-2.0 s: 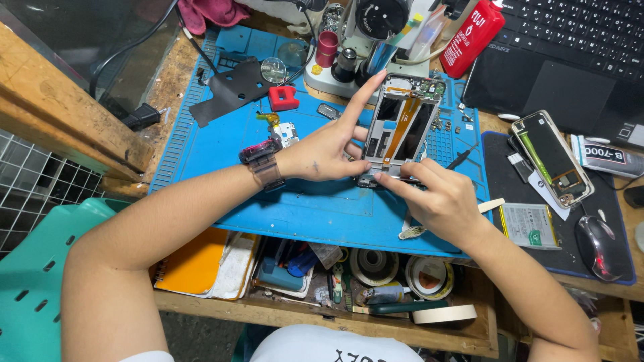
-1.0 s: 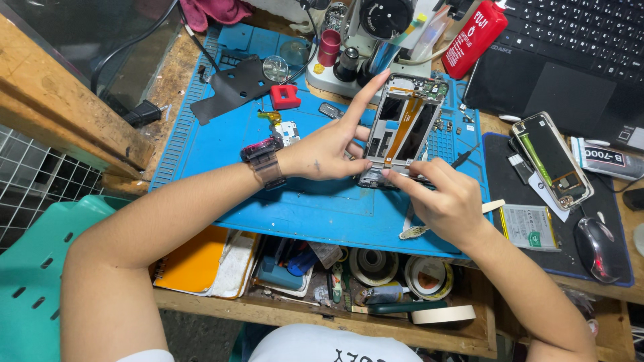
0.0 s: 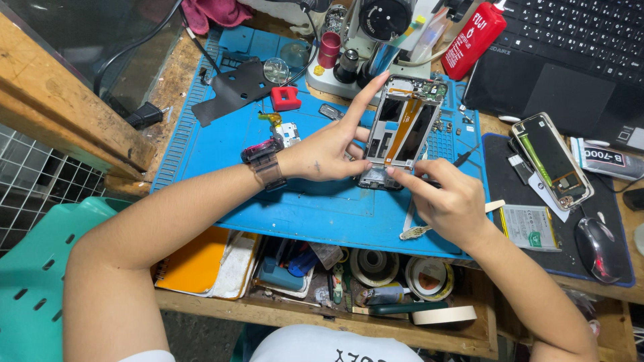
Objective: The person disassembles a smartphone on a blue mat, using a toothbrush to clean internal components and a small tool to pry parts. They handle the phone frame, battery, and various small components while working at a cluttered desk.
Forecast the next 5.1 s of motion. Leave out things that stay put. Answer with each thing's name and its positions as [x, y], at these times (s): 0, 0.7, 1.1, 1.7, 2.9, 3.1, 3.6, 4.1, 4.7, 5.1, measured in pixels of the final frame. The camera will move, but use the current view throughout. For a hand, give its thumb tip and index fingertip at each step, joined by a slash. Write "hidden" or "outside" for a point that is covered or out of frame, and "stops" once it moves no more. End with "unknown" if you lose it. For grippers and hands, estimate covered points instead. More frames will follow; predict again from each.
phone frame with orange flex cable: [402, 130] [402, 129] [403, 130] [402, 131] [401, 131] [400, 131] [399, 130] [398, 131] [397, 131] [402, 113]
metal tweezers: [427, 180] [425, 180] [424, 180] [427, 181] [432, 180] [432, 179] [435, 179] [434, 178] [435, 179] [443, 168]
right hand: [415, 187]/[391, 172] [411, 187]/[386, 174] [413, 186]/[387, 173] [415, 187]/[392, 172] [420, 190]/[396, 172] [420, 188]/[397, 171] [420, 187]/[399, 171] [421, 185]/[398, 168] [425, 188]/[399, 171] [422, 170]/[427, 141]

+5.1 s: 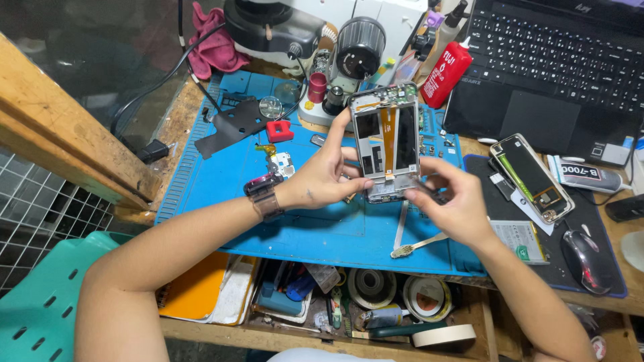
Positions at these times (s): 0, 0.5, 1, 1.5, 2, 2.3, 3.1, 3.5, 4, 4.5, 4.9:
phone frame with orange flex cable: [387, 142] [403, 157] [372, 208] [378, 206] [381, 200] stops
metal tweezers: [429, 190] [475, 159] [424, 162] [432, 154] hidden hidden [453, 185] [451, 185] [446, 183] [444, 185] [456, 190]
left hand: [367, 182]/[357, 106] [356, 134]/[371, 127] [386, 191]/[389, 182] [371, 182]/[371, 162] [378, 172]/[368, 151] [380, 182]/[373, 160] [381, 184]/[382, 159] stops
right hand: [410, 193]/[413, 166] [463, 172]/[452, 162] [405, 171]/[399, 171] [428, 154]/[424, 147] [409, 173]/[412, 165] [410, 189]/[400, 179] [423, 177]/[415, 166] [422, 176]/[415, 167] [419, 177]/[410, 170] stops

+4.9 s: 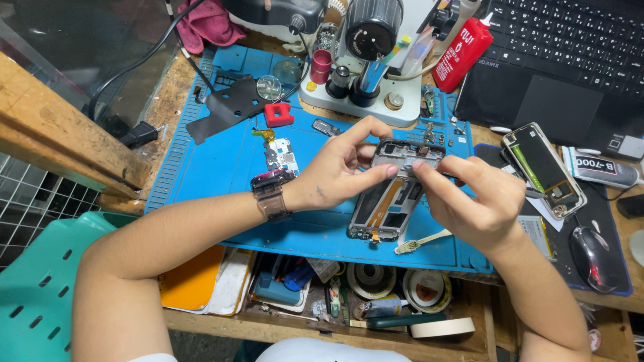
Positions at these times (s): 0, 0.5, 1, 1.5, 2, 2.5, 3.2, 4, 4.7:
phone frame with orange flex cable: [391, 194] [392, 194] [393, 195] [395, 196] [394, 196] [392, 196] [386, 223] [383, 217] [382, 219]
metal tweezers: [471, 184] [456, 181] [463, 182] [467, 176] [463, 176] [462, 177] [459, 184] [451, 181] [451, 181]
left hand: [392, 171]/[395, 145] [391, 172]/[394, 147] [392, 174]/[395, 147] [393, 174]/[395, 147] [393, 174]/[395, 146] [391, 174]/[393, 146] [389, 191]/[381, 168] [383, 185]/[372, 164] [385, 186]/[373, 165]
right hand: [433, 170]/[420, 164] [432, 171]/[419, 164] [434, 172]/[421, 164] [439, 169]/[425, 162] [434, 168]/[427, 161] [430, 170]/[424, 164] [418, 187]/[415, 177] [408, 178]/[406, 167] [409, 178]/[406, 169]

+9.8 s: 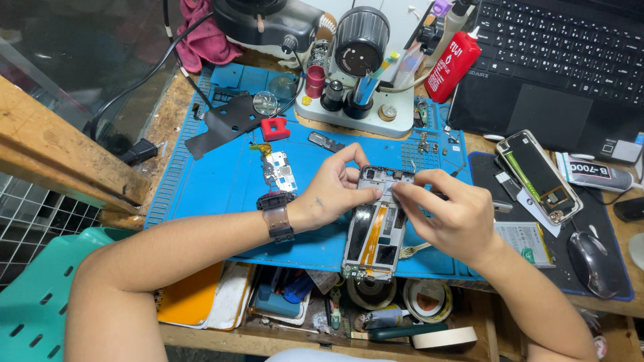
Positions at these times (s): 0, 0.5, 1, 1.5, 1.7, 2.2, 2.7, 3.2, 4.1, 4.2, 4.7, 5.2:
metal tweezers: [441, 194] [442, 191] [437, 197] [439, 196] [435, 199] [500, 207] [496, 214] [498, 213] [498, 208] [498, 209] stops

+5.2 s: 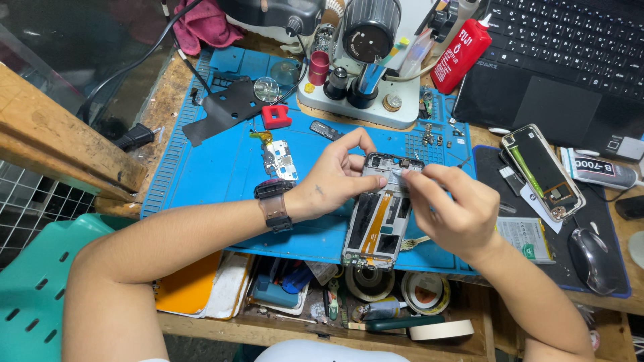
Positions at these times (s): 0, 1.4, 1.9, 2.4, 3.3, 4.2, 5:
metal tweezers: [506, 209] [450, 181] [440, 187] [446, 186] [442, 189] stops
right hand: [414, 181]/[408, 172] [416, 179]/[410, 169] [408, 188]/[404, 178] [412, 184]/[408, 173] [403, 189]/[406, 182] stops

